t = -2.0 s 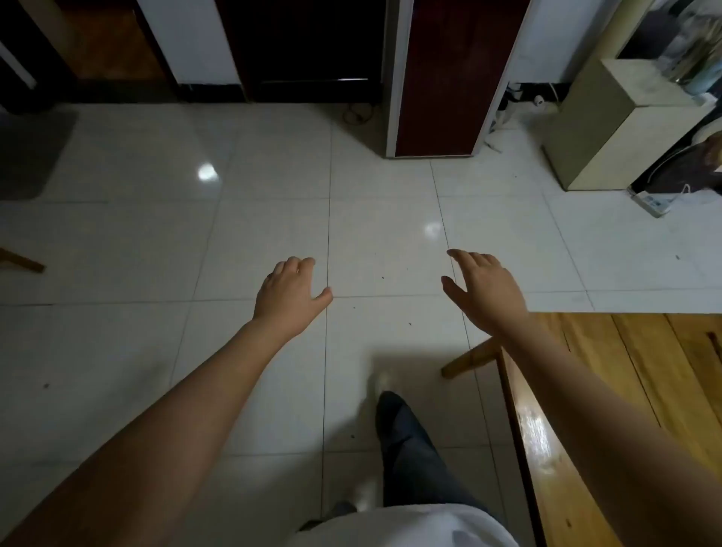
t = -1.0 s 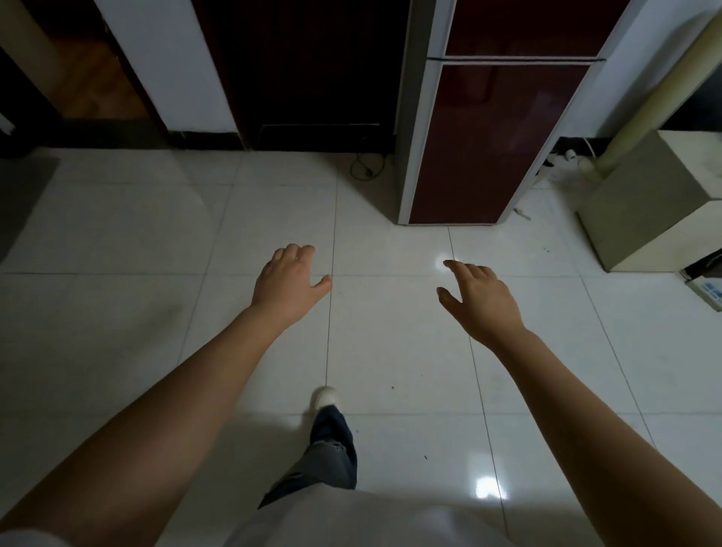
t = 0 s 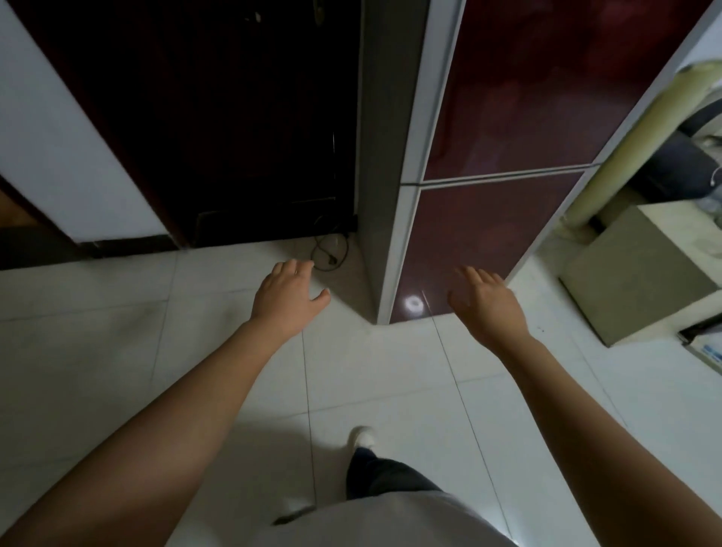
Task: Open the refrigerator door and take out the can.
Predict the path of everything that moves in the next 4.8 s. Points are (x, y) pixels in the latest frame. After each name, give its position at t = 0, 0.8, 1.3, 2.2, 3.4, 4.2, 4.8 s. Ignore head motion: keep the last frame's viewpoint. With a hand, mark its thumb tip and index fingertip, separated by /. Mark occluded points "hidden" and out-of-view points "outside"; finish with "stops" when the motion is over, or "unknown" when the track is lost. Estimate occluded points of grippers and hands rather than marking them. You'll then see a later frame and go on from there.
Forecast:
dark red upper refrigerator door: (547, 85) (547, 85) (547, 85) outside outside outside outside
left hand: (327, 284)/(309, 257) (373, 171)/(363, 146) (409, 44)/(401, 8) outside outside (484, 86)/(518, 25) (554, 150)/(616, 82)
right hand: (447, 291)/(457, 262) (450, 192)/(467, 171) (493, 40)/outside outside outside outside (703, 63)/outside

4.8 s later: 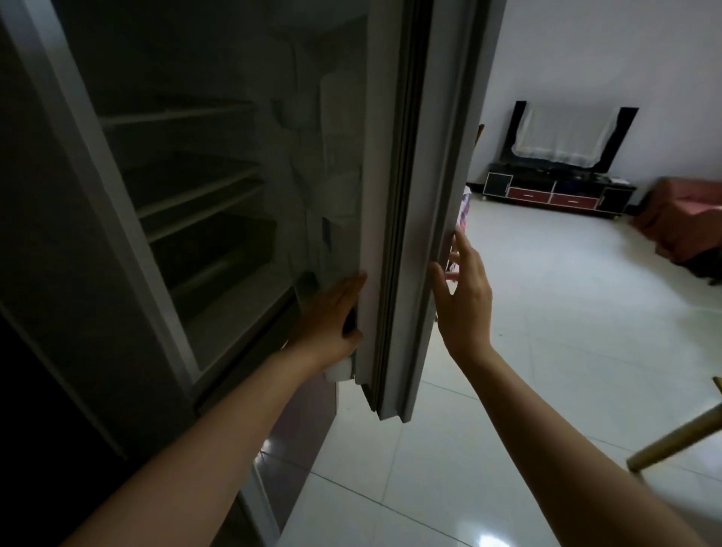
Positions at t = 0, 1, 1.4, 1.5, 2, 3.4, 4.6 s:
dark red upper refrigerator door: (400, 192) (442, 178) (439, 180) (439, 182) (418, 205) stops
blue Pepsi can: (350, 324) (350, 324) (350, 324) (350, 324) (350, 324) (421, 281) (417, 265)
left hand: (361, 329)/(365, 268) (471, 275)/(483, 232) (474, 272)/(485, 232) (466, 276)/(476, 238) (405, 323)/(407, 290) (375, 312)/(382, 288) (371, 319)/(376, 294)
right hand: (431, 260)/(457, 222) (537, 233)/(556, 200) (537, 233)/(553, 199) (538, 240)/(550, 207) (496, 319)/(503, 290) (414, 299)/(434, 287) (415, 283)/(440, 266)

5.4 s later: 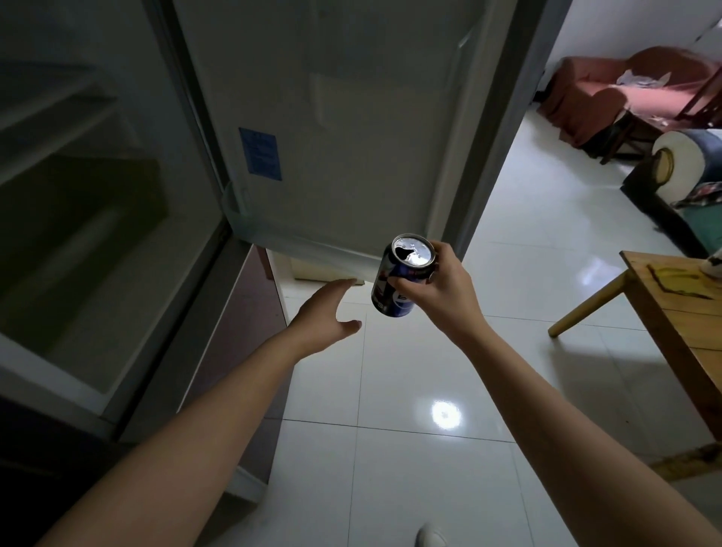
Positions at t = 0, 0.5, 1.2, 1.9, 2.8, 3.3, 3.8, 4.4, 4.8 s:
dark red upper refrigerator door: (350, 130) (377, 117) (392, 110) (385, 124) (272, 186) (150, 181) (97, 182) (113, 202) (113, 202)
blue Pepsi can: (403, 275) (516, 234) (565, 211) (548, 221) (391, 273) (272, 303) (209, 321) (255, 306) (353, 284)
left hand: (361, 320)/(355, 276) (463, 255)/(442, 202) (497, 200)/(514, 160) (468, 212)/(480, 189) (349, 329)/(345, 276) (165, 380)/(133, 326) (15, 393)/outside (102, 378)/(54, 317) (331, 339)/(329, 320)
right hand: (392, 279)/(415, 244) (525, 233)/(541, 199) (585, 208)/(597, 173) (569, 220)/(577, 185) (403, 285)/(400, 234) (265, 322)/(266, 264) (189, 342)/(197, 281) (244, 324)/(247, 268) (361, 299)/(359, 248)

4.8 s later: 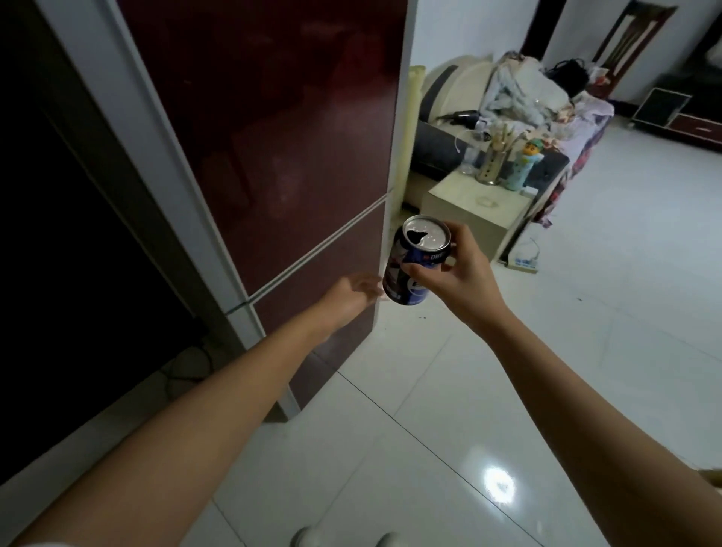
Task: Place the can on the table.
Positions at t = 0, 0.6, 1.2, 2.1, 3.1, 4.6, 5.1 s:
blue Pepsi can: (415, 259) (597, 356) outside hidden hidden hidden hidden
left hand: (375, 296)/(383, 282) (529, 353)/(542, 364) outside outside unknown
right hand: (406, 267)/(428, 225) (582, 365)/(618, 330) outside unknown

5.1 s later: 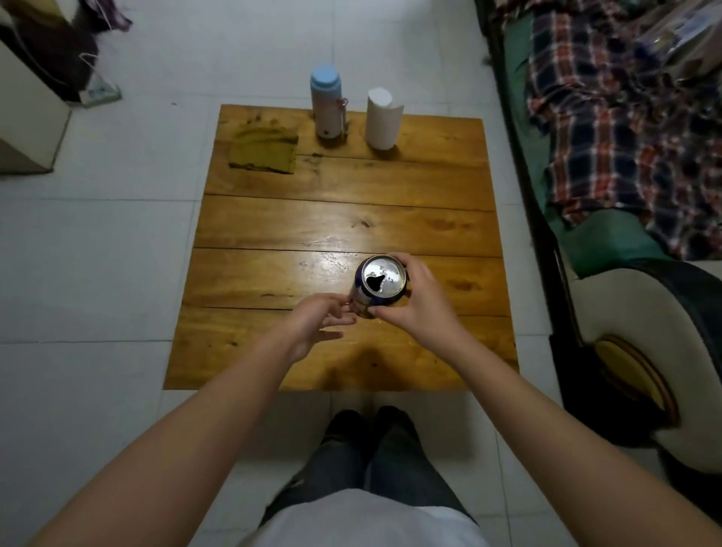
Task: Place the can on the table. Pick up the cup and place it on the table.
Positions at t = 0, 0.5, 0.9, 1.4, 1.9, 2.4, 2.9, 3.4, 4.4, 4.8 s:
blue Pepsi can: (378, 284) (372, 244) (375, 236) (376, 235) (375, 234) (376, 235) (376, 235) (376, 235) hidden hidden
left hand: (335, 319)/(354, 303) (342, 275)/(353, 268) (351, 264)/(358, 252) (357, 262)/(361, 251) (356, 261)/(360, 248) (348, 254)/(351, 248) (322, 250)/(317, 228) (251, 347)/(231, 312) outside outside
right hand: (364, 308)/(386, 254) (366, 262)/(376, 220) (372, 253)/(377, 217) (371, 251)/(378, 220) (369, 250)/(377, 218) (376, 252)/(382, 209) (396, 237)/(388, 204) (334, 302)/(307, 266) outside outside

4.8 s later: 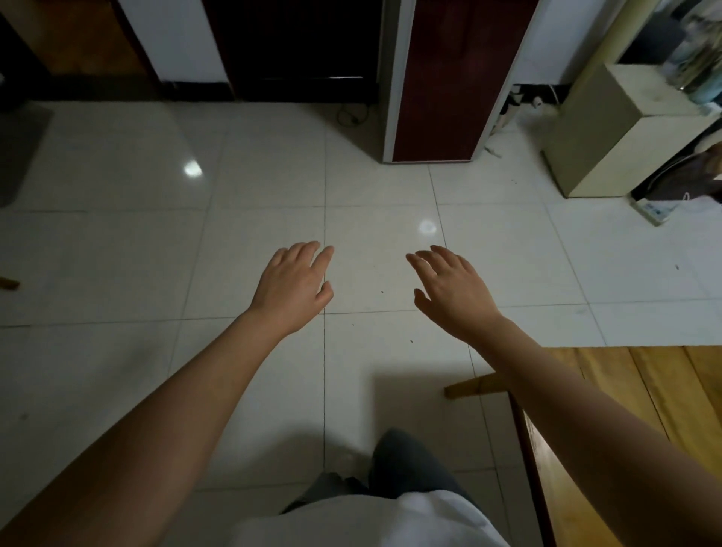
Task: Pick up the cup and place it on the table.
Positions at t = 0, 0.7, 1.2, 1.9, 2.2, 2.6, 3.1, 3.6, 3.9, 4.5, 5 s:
left hand: (324, 283)/(322, 254) (404, 132)/(407, 111) (447, 71)/(453, 54) (511, 24)/(519, 14) (562, 11)/(570, 3) (612, 1)/outside outside (676, 10)/(684, 7) (673, 28)/(678, 26) (643, 83)/(648, 80) (637, 90)/(643, 88)
right hand: (420, 290)/(414, 254) (470, 159)/(473, 134) (491, 98)/(497, 77) (546, 46)/(562, 32) (599, 35)/(614, 24) (650, 29)/(667, 20) (690, 25)/(709, 18) (707, 29)/outside (705, 42)/outside (660, 89)/(684, 88) (656, 87)/(682, 85)

